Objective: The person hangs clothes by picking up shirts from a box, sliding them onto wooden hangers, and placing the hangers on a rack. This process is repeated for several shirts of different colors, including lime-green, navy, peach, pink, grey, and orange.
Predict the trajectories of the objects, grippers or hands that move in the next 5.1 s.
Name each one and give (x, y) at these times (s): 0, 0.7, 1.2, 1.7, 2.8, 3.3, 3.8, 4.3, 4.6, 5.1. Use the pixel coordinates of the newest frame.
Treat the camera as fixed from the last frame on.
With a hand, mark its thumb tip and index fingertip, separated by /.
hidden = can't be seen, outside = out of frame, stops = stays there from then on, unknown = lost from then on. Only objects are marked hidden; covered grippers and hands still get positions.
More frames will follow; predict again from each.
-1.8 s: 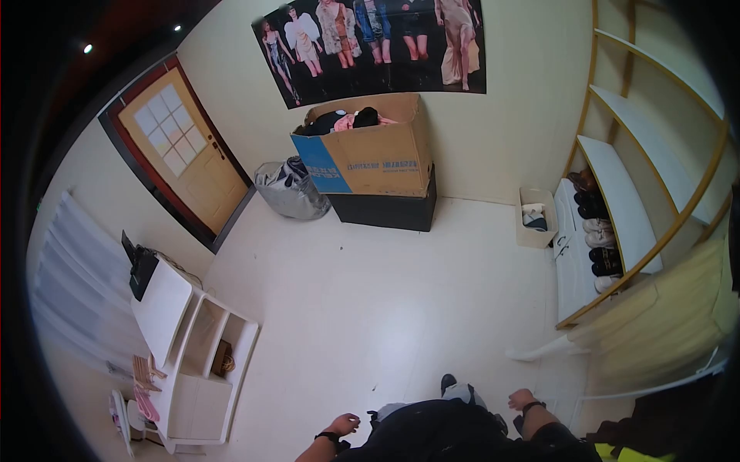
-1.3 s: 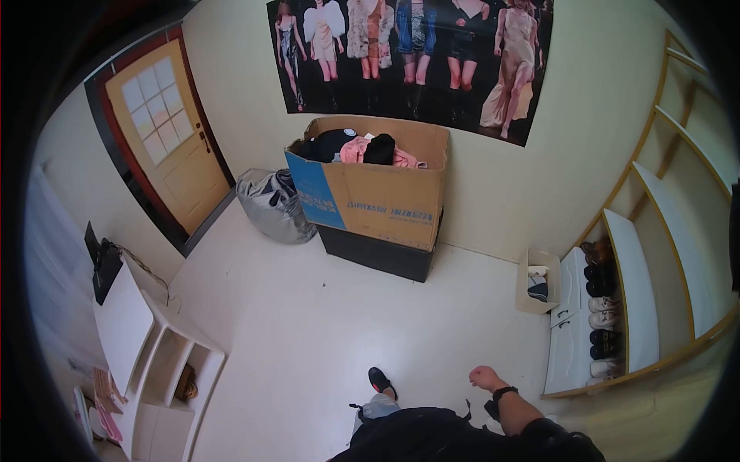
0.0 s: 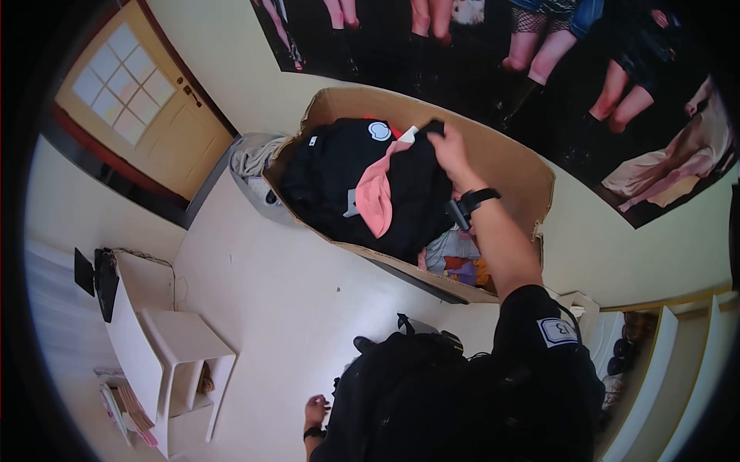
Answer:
pink T-shirt: (376, 191) (376, 191) (376, 191) (435, 175) (299, 282) (224, 308) (187, 343) (171, 301) (171, 334) (155, 369)
plain black garment: (416, 191) (447, 173) (378, 241) (335, 196) (332, 193) (332, 193) (332, 193) hidden hidden hidden
left hand: (321, 397)/(323, 396) (348, 299)/(339, 274) (310, 229)/(307, 214) (332, 201)/(326, 166) (239, 252)/(243, 242) (152, 343)/(158, 349) (153, 394)/(157, 397) (193, 379)/(197, 366) (140, 371)/(138, 365) (149, 380)/(145, 381)
right hand: (430, 138)/(430, 133) (475, 103)/(462, 108) (458, 254)/(457, 236) (461, 213)/(473, 190) (336, 327)/(321, 279) (229, 341)/(215, 317) (128, 349)/(129, 356) (100, 321)/(102, 329) (137, 309)/(136, 310) (126, 363)/(127, 367)

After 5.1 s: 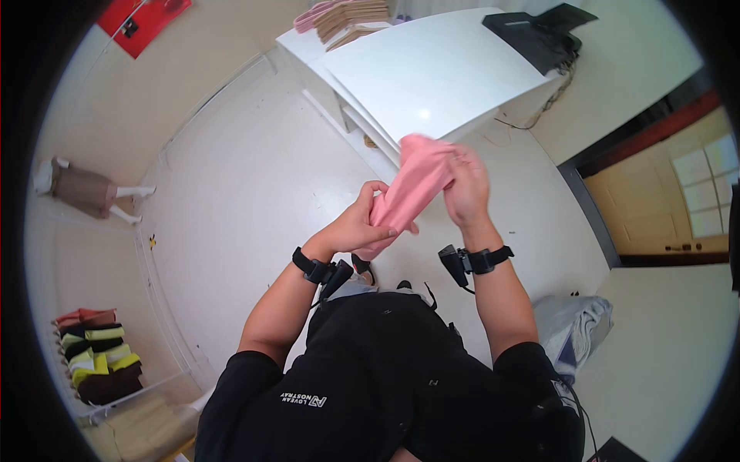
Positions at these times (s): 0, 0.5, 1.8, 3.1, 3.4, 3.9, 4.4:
pink T-shirt: (412, 187) (344, 132) (237, 82) (257, 26) (256, 25) (223, 35) (168, 104)
wooden hanger: (353, 33) (353, 33) (353, 33) (359, 34) (356, 31) (307, 4) (200, 57)
left hand: (394, 233)/(391, 194) (299, 180)/(306, 178) (204, 81)/(207, 77) (232, 45)/(227, 41) (233, 44)/(228, 40) (215, 53)/(205, 54) (177, 107)/(170, 113)
right hand: (439, 159)/(430, 153) (425, 47)/(419, 43) (292, 102)/(295, 98) (349, 35)/(364, 33) (349, 32)/(365, 29) outside (204, 55)/(200, 63)

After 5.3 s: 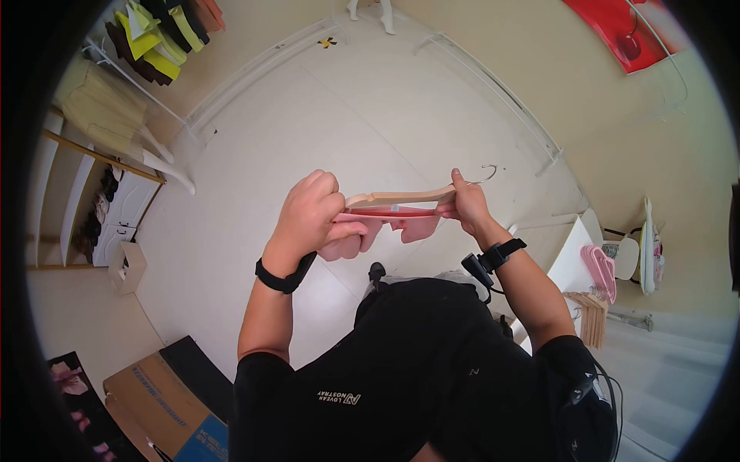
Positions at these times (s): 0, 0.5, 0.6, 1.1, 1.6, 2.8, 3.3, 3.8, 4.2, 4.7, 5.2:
pink T-shirt: (376, 226) (383, 231) (391, 232) (442, 217) (467, 224) (450, 213) (442, 193) (429, 185) (430, 197) (433, 255) (448, 264)
wooden hanger: (445, 193) (441, 214) (451, 210) (516, 199) (533, 208) (572, 224) (559, 183) (548, 179) (535, 171) (505, 237) (520, 238)
left hand: (366, 230)/(330, 212) (406, 217)/(375, 204) (413, 223)/(391, 209) (362, 194)/(368, 182) (380, 159)/(393, 152) (413, 175)/(426, 157) (380, 148)/(394, 130) (369, 147)/(381, 123) (358, 169)/(358, 146) (417, 221)/(434, 197) (455, 223)/(467, 222)
right hand: (455, 171)/(443, 193) (437, 211)/(439, 210) (442, 210)/(445, 205) (510, 203)/(507, 196) (530, 210)/(524, 202) (537, 207)/(533, 200) (544, 186)/(552, 168) (496, 156)/(496, 138) (508, 154)/(505, 144) (527, 213)/(526, 208) (518, 229)/(519, 220)

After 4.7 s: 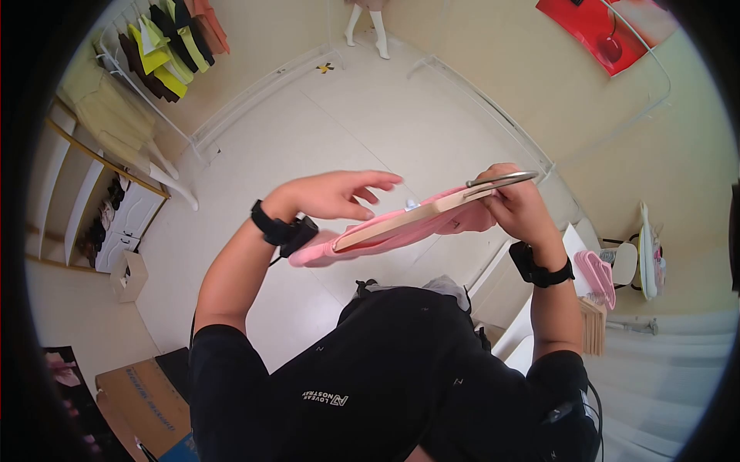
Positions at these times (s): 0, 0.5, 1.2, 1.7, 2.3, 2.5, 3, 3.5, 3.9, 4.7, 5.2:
pink T-shirt: (393, 238) (397, 252) (399, 250) (412, 224) (395, 200) (393, 198) (418, 189) (443, 145) (429, 104) (320, 64) (296, 41)
wooden hanger: (445, 202) (451, 209) (469, 214) (483, 175) (487, 149) (480, 146) (478, 125) (491, 74) (452, 34) outside outside
left hand: (375, 204)/(394, 185) (412, 207)/(425, 206) (409, 200)/(416, 190) (365, 203)/(363, 197) (305, 182)/(303, 174) (312, 179)/(307, 167) (382, 136)/(389, 123) (435, 83)/(433, 77) (412, 48)/(406, 42) (263, 36)/(260, 33) (251, 19)/(249, 15)
right hand: (484, 194)/(481, 188) (482, 215)/(481, 206) (495, 224)/(494, 216) (498, 197)/(495, 189) (503, 176)/(499, 166) (497, 172)/(492, 162) (498, 151)/(494, 143) (509, 98)/(505, 92) (497, 64)/(495, 61) outside outside

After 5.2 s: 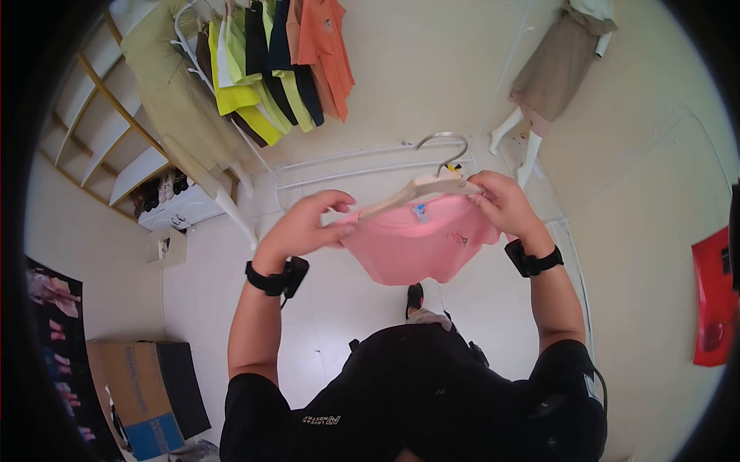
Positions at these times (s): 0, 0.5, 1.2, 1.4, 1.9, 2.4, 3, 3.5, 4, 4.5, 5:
pink T-shirt: (416, 240) (409, 180) (374, 145) (399, 108) (381, 64) (349, 23) (352, 29) (352, 29) (352, 29) hidden hidden
wooden hanger: (436, 186) (411, 125) (378, 94) (378, 76) (363, 12) outside outside outside hidden hidden hidden
left hand: (347, 226)/(348, 201) (402, 156)/(393, 153) (375, 114)/(378, 99) (374, 97)/(376, 87) (366, 28)/(354, 24) outside (329, 29)/(316, 27) (388, 294)/(389, 298) (331, 316)/(334, 319) (291, 346)/(298, 346) (240, 371)/(247, 370)
right hand: (473, 196)/(468, 183) (429, 119)/(432, 96) (389, 78)/(380, 77) (384, 62)/(374, 62) (433, 67)/(431, 66) (427, 84)/(425, 83) (420, 107)/(418, 109) (389, 140)/(390, 142) (344, 175)/(349, 175) (206, 248)/(208, 248) (211, 251)/(213, 249)

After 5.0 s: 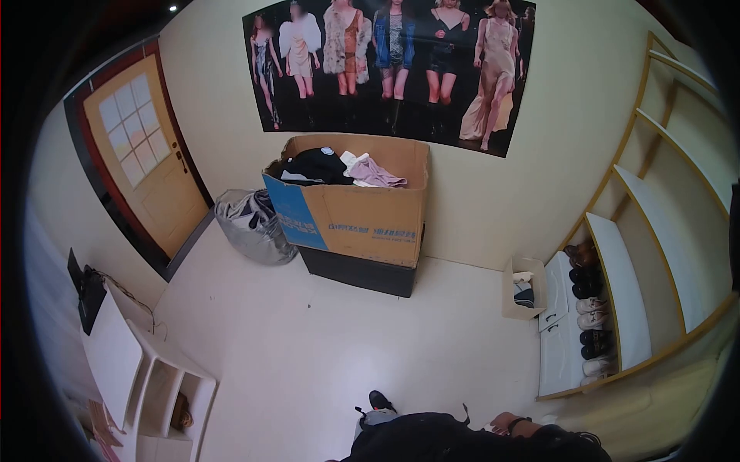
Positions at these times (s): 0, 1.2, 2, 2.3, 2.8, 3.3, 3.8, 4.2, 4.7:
light grey shirt: hidden (375, 187) (381, 229) (370, 185) (344, 103) (323, 184) (332, 171) (337, 188) (324, 189)
red-orange garment: hidden (386, 216) (386, 216) (377, 175) (352, 98) (328, 130) stops
left hand: (338, 445)/(338, 448) (304, 301)/(305, 302) (300, 331)/(300, 334) (311, 277)/(311, 281) (315, 284)/(315, 288) (322, 299)/(321, 305) (306, 171)/(312, 178) (332, 177)/(334, 172) (286, 171)/(280, 174)
right hand: (496, 427)/(497, 428) (405, 167)/(405, 167) (383, 208)/(385, 212) (373, 168)/(370, 166) (366, 94)/(359, 93) (346, 174)/(343, 162) (341, 171)/(337, 169) (351, 168)/(349, 169) (361, 149)/(351, 143)

